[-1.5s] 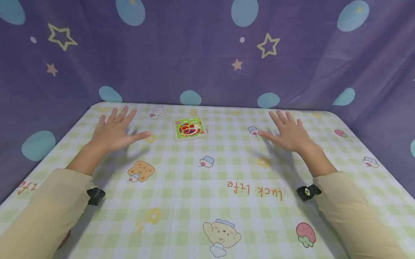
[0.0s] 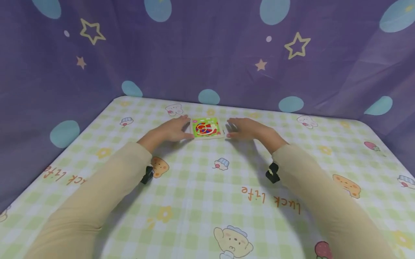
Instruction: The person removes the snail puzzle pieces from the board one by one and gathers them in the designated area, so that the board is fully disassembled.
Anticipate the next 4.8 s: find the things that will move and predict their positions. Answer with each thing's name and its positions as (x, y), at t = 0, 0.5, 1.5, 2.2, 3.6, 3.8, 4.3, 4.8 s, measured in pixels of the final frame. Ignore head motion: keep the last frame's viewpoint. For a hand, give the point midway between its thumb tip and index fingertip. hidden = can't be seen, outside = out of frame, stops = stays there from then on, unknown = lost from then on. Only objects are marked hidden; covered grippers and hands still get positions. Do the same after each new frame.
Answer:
wooden snail puzzle board: (207, 128) (207, 128) (213, 141) (221, 159) (226, 168) stops
green corner puzzle piece: (214, 122) (214, 121) (221, 134) (230, 150) (236, 158) stops
green and red edge puzzle piece: (206, 122) (205, 122) (213, 134) (221, 150) (226, 157) stops
green puzzle piece with pink flower: (196, 122) (197, 122) (204, 133) (212, 149) (216, 156) (216, 157) (216, 156) hidden
left hand: (188, 127) (191, 127) (198, 141) (205, 160) (209, 168) (208, 168) (209, 168) (213, 169)
right hand: (223, 127) (210, 130) (218, 144) (228, 163) (233, 174) (232, 173) (232, 170) (237, 166)

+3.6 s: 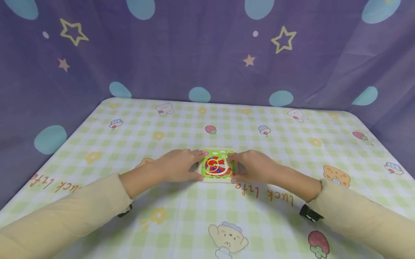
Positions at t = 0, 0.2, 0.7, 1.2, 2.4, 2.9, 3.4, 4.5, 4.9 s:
left hand: (200, 167) (200, 167) (200, 167) (204, 168) (213, 173) unknown
right hand: (224, 171) (223, 171) (224, 168) (228, 163) (223, 162) (222, 157) stops

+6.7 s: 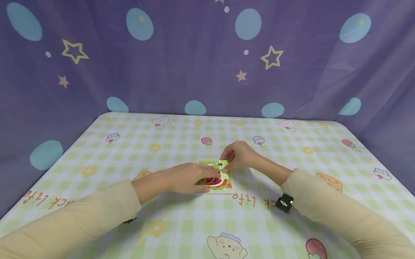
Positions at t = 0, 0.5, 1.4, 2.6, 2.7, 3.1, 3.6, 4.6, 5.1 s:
green corner puzzle piece: (222, 165) (222, 165) (238, 165) (277, 164) (278, 164) stops
right hand: (218, 166) (217, 163) (233, 161) (272, 161) (272, 161) (273, 161) (274, 162) (273, 161) (271, 157)

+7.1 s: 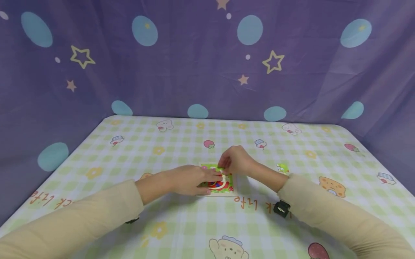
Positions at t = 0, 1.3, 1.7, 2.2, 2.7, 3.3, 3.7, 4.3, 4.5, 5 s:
green and red edge puzzle piece: (216, 168) (215, 167) (215, 167) (215, 167) (215, 167) (215, 167) (217, 165) (229, 166) (236, 165) (252, 166)
right hand: (217, 171) (214, 167) (215, 167) (214, 166) (214, 166) (213, 165) (214, 164) (227, 163) (233, 163) (249, 163)

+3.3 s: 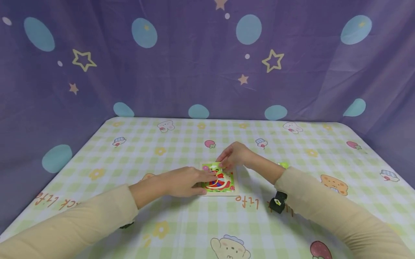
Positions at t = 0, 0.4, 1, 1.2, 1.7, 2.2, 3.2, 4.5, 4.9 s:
green and red edge puzzle piece: (216, 167) (218, 164) (230, 165) (236, 165) (253, 165) (264, 166) (266, 167) stops
right hand: (214, 165) (215, 163) (228, 162) (234, 163) (250, 163) (261, 163) stops

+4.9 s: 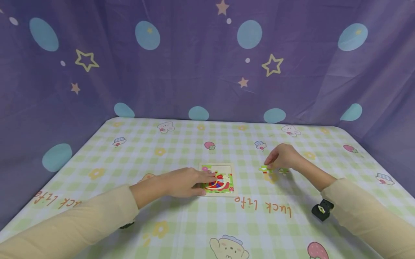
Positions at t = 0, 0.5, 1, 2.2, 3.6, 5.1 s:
green puzzle piece with pink flower: (206, 169) (206, 169) (206, 169) (206, 169) (209, 169) (228, 166)
right hand: (262, 167) (251, 161) (223, 164) (207, 169) (202, 166) (224, 163)

